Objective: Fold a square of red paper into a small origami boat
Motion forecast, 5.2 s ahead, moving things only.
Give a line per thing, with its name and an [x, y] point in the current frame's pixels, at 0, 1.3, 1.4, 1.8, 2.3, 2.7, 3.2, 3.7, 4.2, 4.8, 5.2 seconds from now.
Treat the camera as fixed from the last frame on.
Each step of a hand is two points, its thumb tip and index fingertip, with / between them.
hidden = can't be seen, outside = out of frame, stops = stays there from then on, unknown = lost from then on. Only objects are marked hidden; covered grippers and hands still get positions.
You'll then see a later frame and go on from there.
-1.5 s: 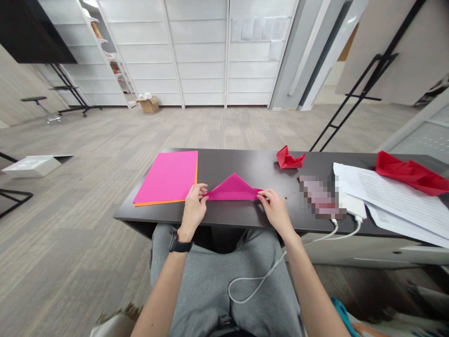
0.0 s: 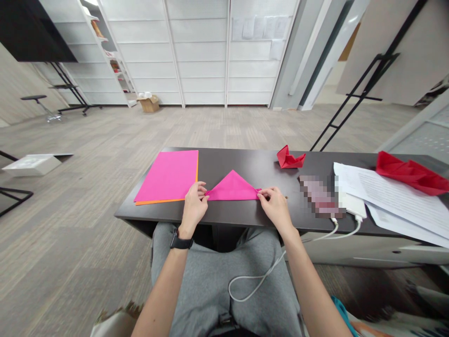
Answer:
folded pink origami paper: [233, 188] [233, 190] [233, 190] [233, 190] [232, 190] [232, 190] [233, 191] [234, 193] [235, 200] stops
left hand: [205, 197]/[206, 185] [217, 209]/[219, 198] [213, 203]/[216, 198] [207, 196]/[207, 186] [208, 196]/[211, 194] [207, 196]/[209, 190] [209, 201]/[214, 198] [211, 210]/[215, 195] [212, 222]/[214, 207] stops
right hand: [260, 192]/[257, 195] [259, 202]/[255, 201] [260, 197]/[256, 202] [257, 194]/[261, 191] [258, 194]/[256, 196] [258, 196]/[253, 198] [259, 205]/[251, 196] [260, 210]/[253, 202] [261, 224]/[256, 208] [267, 227]/[258, 211] [267, 227]/[259, 212]

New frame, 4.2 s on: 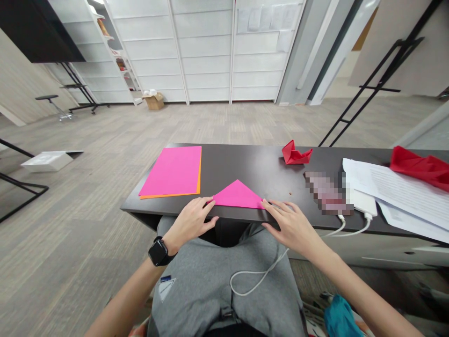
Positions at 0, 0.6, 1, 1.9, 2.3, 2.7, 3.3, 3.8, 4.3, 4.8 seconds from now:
left hand: [215, 217]/[217, 202] [213, 219]/[217, 203] [212, 219]/[217, 202] [213, 206]/[214, 196] [214, 204]/[213, 194] [214, 203]/[212, 196] stops
right hand: [264, 220]/[259, 203] [270, 223]/[261, 207] [271, 223]/[262, 208] [269, 210]/[267, 204] [266, 206]/[264, 205] [265, 204]/[264, 200] [266, 204]/[264, 201] [271, 198]/[272, 197] [271, 203]/[268, 201] [266, 203]/[265, 203]

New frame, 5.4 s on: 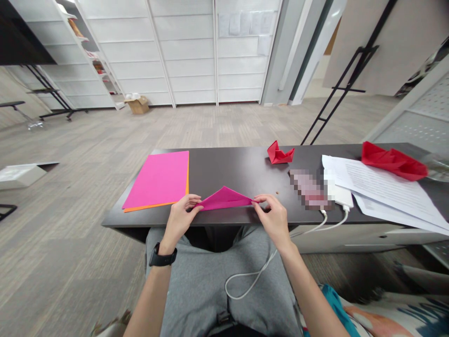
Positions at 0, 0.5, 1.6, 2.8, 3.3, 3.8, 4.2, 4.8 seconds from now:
folded pink origami paper: [225, 199] [224, 196] [225, 196] [227, 190] [227, 189] [211, 181] [211, 180] [209, 187]
left hand: [202, 206]/[200, 199] [202, 206]/[200, 199] [201, 206]/[199, 200] [198, 197]/[197, 195] [196, 192]/[192, 190] [214, 191]/[213, 191] [212, 193]/[212, 193] [214, 197]/[213, 195]
right hand: [255, 202]/[254, 204] [254, 203]/[250, 203] [249, 198]/[245, 197] [249, 199]/[252, 197] [247, 200]/[250, 196] [227, 207]/[228, 197] [227, 206]/[236, 198] [224, 208]/[224, 200]

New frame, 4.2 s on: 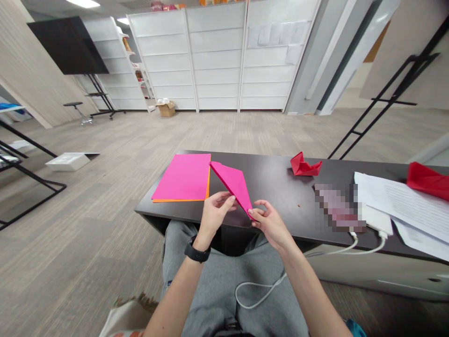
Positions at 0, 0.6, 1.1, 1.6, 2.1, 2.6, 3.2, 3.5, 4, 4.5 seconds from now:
folded pink origami paper: [234, 184] [230, 191] [230, 189] [230, 186] [238, 191] [240, 189] [240, 201] [239, 203] [239, 202] [238, 199]
left hand: [235, 196]/[234, 196] [235, 201]/[233, 198] [233, 203]/[234, 196] [231, 199]/[235, 198] [230, 196]/[230, 189] [223, 193]/[229, 184] [220, 198]/[229, 195] [220, 200]/[233, 200] [224, 204]/[234, 202] [234, 211]/[239, 209]
right hand: [249, 211]/[256, 205] [243, 212]/[243, 205] [241, 203]/[235, 186] [240, 203]/[235, 188] [252, 193]/[245, 193] [255, 192]/[250, 194] [259, 200]/[244, 194] [259, 204]/[246, 198] [255, 207]/[241, 202] [249, 209]/[241, 203]

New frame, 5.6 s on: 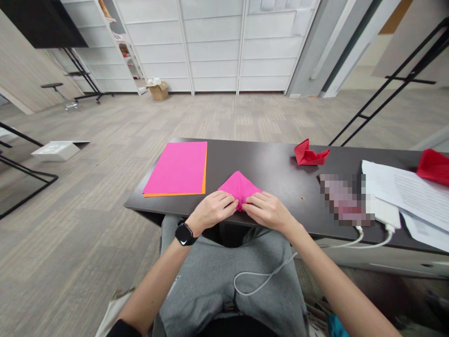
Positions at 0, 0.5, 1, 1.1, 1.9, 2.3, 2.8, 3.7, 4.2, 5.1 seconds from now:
folded pink origami paper: [239, 189] [239, 187] [239, 188] [239, 187] [240, 188] [241, 189] [244, 196] [253, 183] [257, 187] [247, 193]
left hand: [234, 208]/[237, 206] [235, 207]/[241, 203] [238, 206]/[241, 204] [239, 206]/[242, 204] [228, 202]/[238, 189] [236, 202]/[244, 190] [230, 205]/[241, 184] [231, 187]/[231, 184] [243, 192]/[241, 182] [234, 196]/[231, 183]
right hand: [246, 209]/[243, 210] [246, 206]/[242, 202] [249, 205]/[242, 192] [251, 204]/[244, 193] [253, 203]/[243, 193] [251, 200]/[243, 195] [250, 203]/[240, 185] [269, 179]/[266, 180] [264, 178]/[261, 179] [262, 188]/[255, 180]

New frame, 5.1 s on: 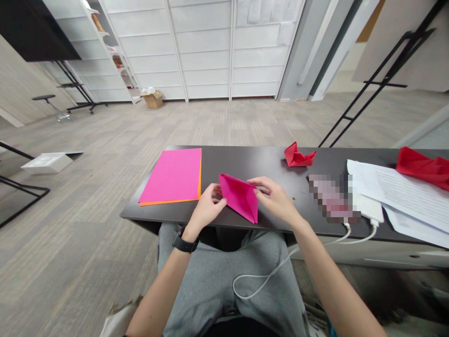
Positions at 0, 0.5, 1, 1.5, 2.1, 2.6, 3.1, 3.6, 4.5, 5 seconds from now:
folded pink origami paper: [240, 197] [251, 187] [240, 197] [239, 199] [240, 197] [241, 196] [238, 193] [236, 199] stops
left hand: [229, 200]/[225, 188] [225, 189]/[222, 186] [219, 195]/[222, 192] [214, 196]/[221, 192] [223, 194]/[218, 188] [229, 203]/[223, 198] [232, 206]/[221, 194] [216, 198]/[221, 194] [225, 217]/[237, 203] [235, 226]/[240, 208]
right hand: [254, 191]/[247, 184] [260, 183]/[261, 186] [258, 190]/[259, 190] [262, 197]/[255, 195] [252, 195]/[255, 191] [244, 206]/[249, 196] [243, 203]/[249, 192] [258, 196]/[249, 192] [253, 213]/[231, 201] [250, 207]/[235, 199]

